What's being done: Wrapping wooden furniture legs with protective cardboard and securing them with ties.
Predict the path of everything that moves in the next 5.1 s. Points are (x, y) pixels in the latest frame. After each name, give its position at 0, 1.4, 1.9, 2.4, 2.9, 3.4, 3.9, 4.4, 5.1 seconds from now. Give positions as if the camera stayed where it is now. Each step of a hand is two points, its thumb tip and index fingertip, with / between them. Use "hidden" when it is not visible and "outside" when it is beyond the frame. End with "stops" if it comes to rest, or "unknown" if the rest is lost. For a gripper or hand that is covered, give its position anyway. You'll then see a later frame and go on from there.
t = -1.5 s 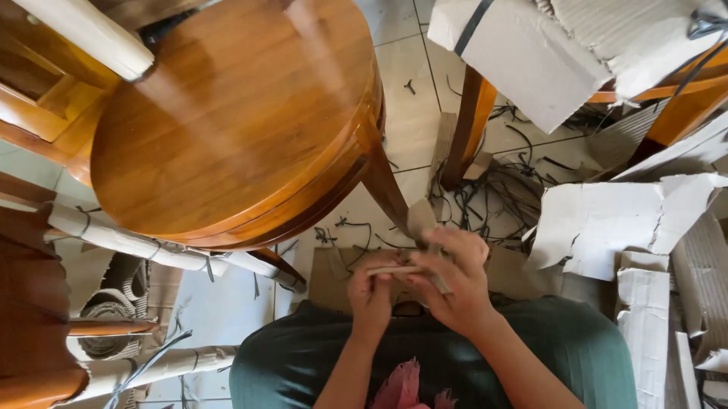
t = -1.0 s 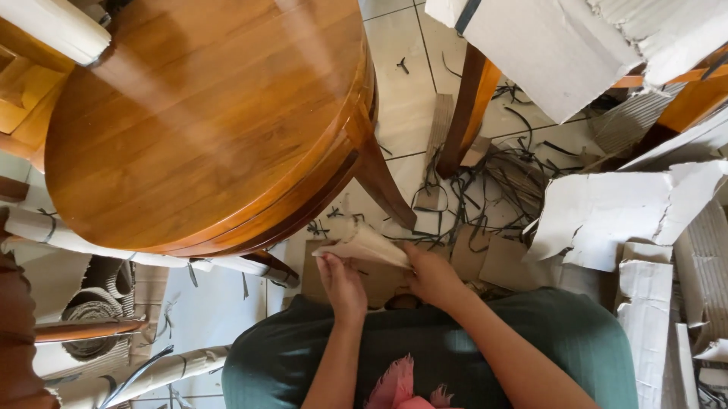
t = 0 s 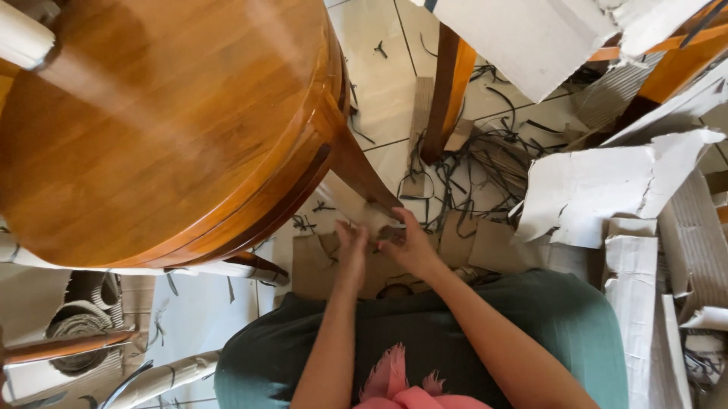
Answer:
short folded cardboard strip: (356, 207) (350, 220) stops
rolled cardboard tube: (629, 298) (629, 298) (649, 291) (600, 263) (425, 272) (348, 273) (359, 268) (352, 275) (352, 275)
torn cardboard sheet: hidden outside outside outside (606, 269) (413, 238) (404, 235) (437, 222) (425, 230)
left hand: (364, 222)/(336, 220) (665, 369)/(693, 381) (680, 340)/(701, 341) (603, 299)/(594, 265) (444, 311)/(410, 260) (379, 301)/(372, 320) (432, 292)/(442, 284) (409, 266)/(418, 253) (403, 275)/(397, 259)
right hand: (376, 242)/(392, 207) (629, 329)/(682, 315) (634, 325)/(657, 302) (594, 284)/(616, 254) (423, 267)/(414, 256) (359, 293)/(334, 257) (456, 246)/(474, 242) (427, 243)/(439, 216) (429, 249)/(432, 241)

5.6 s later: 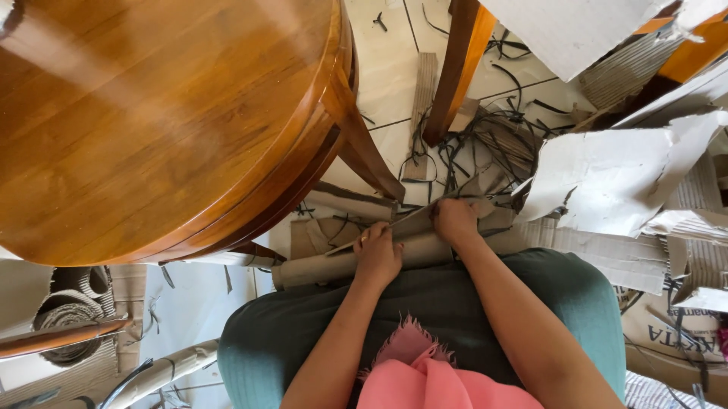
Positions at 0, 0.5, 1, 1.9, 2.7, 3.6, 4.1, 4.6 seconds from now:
torn cardboard sheet: (419, 218) (431, 168) (484, 136) (391, 190) (382, 168) (368, 142) (374, 154) (370, 149)
left hand: (401, 244)/(390, 231) (423, 249)/(411, 221) (405, 239)/(417, 227) (393, 204)/(377, 182) (373, 190)/(357, 167) (376, 179)/(347, 145) (375, 182)/(353, 146) (372, 185)/(348, 147)
right hand: (439, 219)/(442, 218) (411, 190)/(432, 193) (449, 182)/(456, 173) (405, 190)/(416, 170) (386, 167)/(395, 142) (360, 163)/(369, 102) (425, 139)/(422, 120) (381, 145)/(396, 130)

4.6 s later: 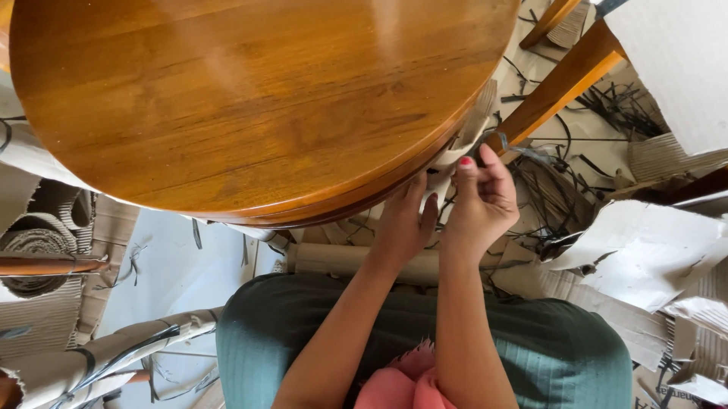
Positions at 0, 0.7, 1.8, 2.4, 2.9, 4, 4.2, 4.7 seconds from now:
torn cardboard sheet: (450, 159) (443, 164) (436, 175) (439, 170) (455, 154) (466, 153) (466, 150) (470, 141)
black tie strip: (500, 143) (425, 189) hidden hidden (460, 206) (475, 166) (480, 168) (456, 173)
left hand: (436, 196)/(431, 150) (430, 194)/(427, 152) (385, 161)/(387, 159) (407, 183)/(420, 177) (447, 174)/(463, 152) (455, 167)/(476, 147) (459, 167)/(480, 149) (463, 170)/(477, 154)
right hand: (468, 159)/(488, 149) (452, 153)/(459, 149) (400, 163)/(418, 138) (407, 161)/(424, 139) (425, 143)/(411, 125) (479, 169)/(480, 158) (475, 191)/(475, 186) (472, 175)/(465, 169)

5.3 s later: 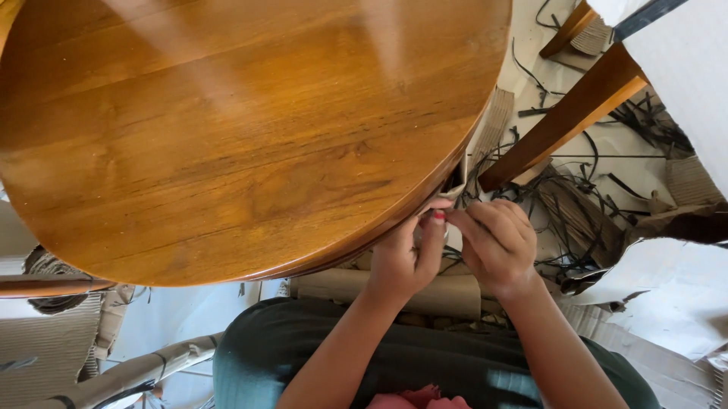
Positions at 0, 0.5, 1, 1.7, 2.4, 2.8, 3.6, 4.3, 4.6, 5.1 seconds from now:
black tie strip: (446, 210) (445, 217) (438, 215) (437, 209) (455, 217) (450, 228) (440, 219) (432, 217) (435, 214) (438, 214)
left hand: (441, 215)/(453, 200) (448, 235)/(445, 224) (426, 217)/(421, 220) (428, 217)/(410, 211) (448, 220)/(443, 213) (439, 210)/(456, 205) (443, 206)/(443, 194) (424, 220)/(422, 200) (425, 223)/(415, 199) (440, 224)/(419, 200)
right hand: (462, 218)/(448, 214) (463, 206)/(449, 225) (453, 209)/(453, 209) (453, 186)/(453, 191) (466, 215)/(471, 218) (462, 225)/(448, 231) (458, 218)/(449, 221) (445, 216)/(438, 207) (441, 216)/(439, 217) (446, 217)/(440, 218)

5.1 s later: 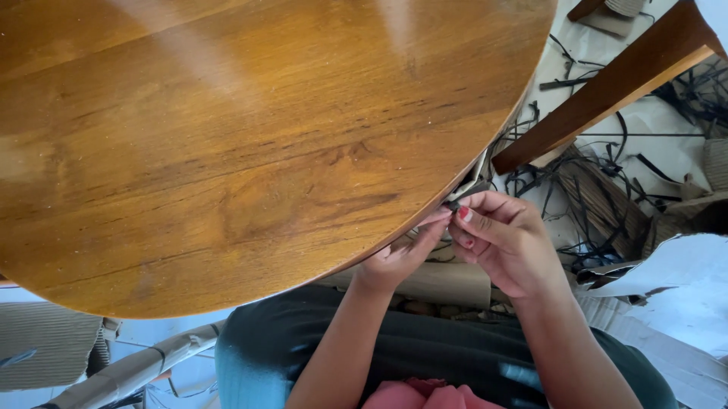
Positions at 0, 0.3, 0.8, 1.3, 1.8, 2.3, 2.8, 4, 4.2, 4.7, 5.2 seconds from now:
black tie strip: hidden hidden hidden hidden hidden (473, 242) (489, 229) hidden hidden (465, 205) (434, 232)
left hand: (453, 218)/(432, 193) (450, 213)/(426, 199) (446, 206)/(425, 190) (395, 220)/(397, 220) (411, 279)/(410, 250) (452, 320)/(454, 300) (457, 309)/(453, 292) (375, 219)/(371, 209) (374, 218)/(370, 209) (388, 225)/(386, 217) (426, 239)/(428, 238)
right hand: (461, 212)/(454, 213) (461, 212)/(452, 215) (449, 220)/(443, 215) (469, 190)/(480, 209) (513, 280)/(508, 260) (484, 253)/(472, 241) (498, 237)/(496, 233) (489, 157)/(482, 154) (476, 159)/(470, 155) (472, 201)/(466, 194) (443, 230)/(437, 229)

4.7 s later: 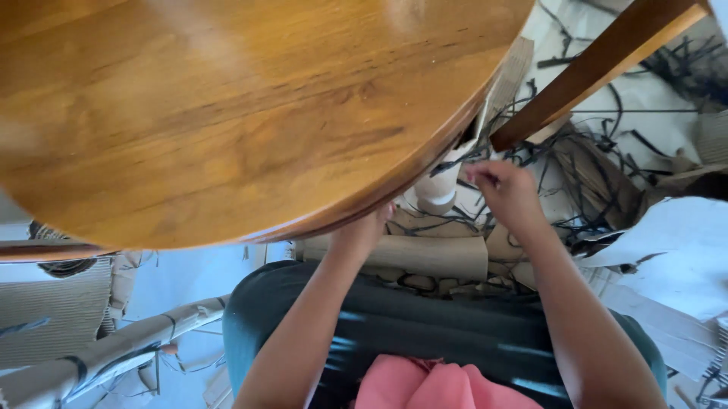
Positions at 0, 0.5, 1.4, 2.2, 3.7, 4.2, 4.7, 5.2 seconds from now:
black tie strip: (464, 182) (434, 206) (446, 202) (437, 196) (443, 185) (443, 194) (443, 194) (452, 195)
left hand: (389, 204)/(387, 196) (427, 213)/(429, 212) (429, 199)/(451, 193) (435, 192)/(438, 183) (410, 192)/(401, 191) (441, 195)/(431, 191) (440, 189)/(443, 187) (439, 192)/(448, 183)
right hand: (471, 177)/(466, 170) (443, 205)/(438, 204) (448, 207)/(454, 205) (442, 199)/(437, 201) (460, 182)/(458, 185) (452, 185)/(453, 184) (451, 187)/(453, 184) (452, 212)/(453, 211)

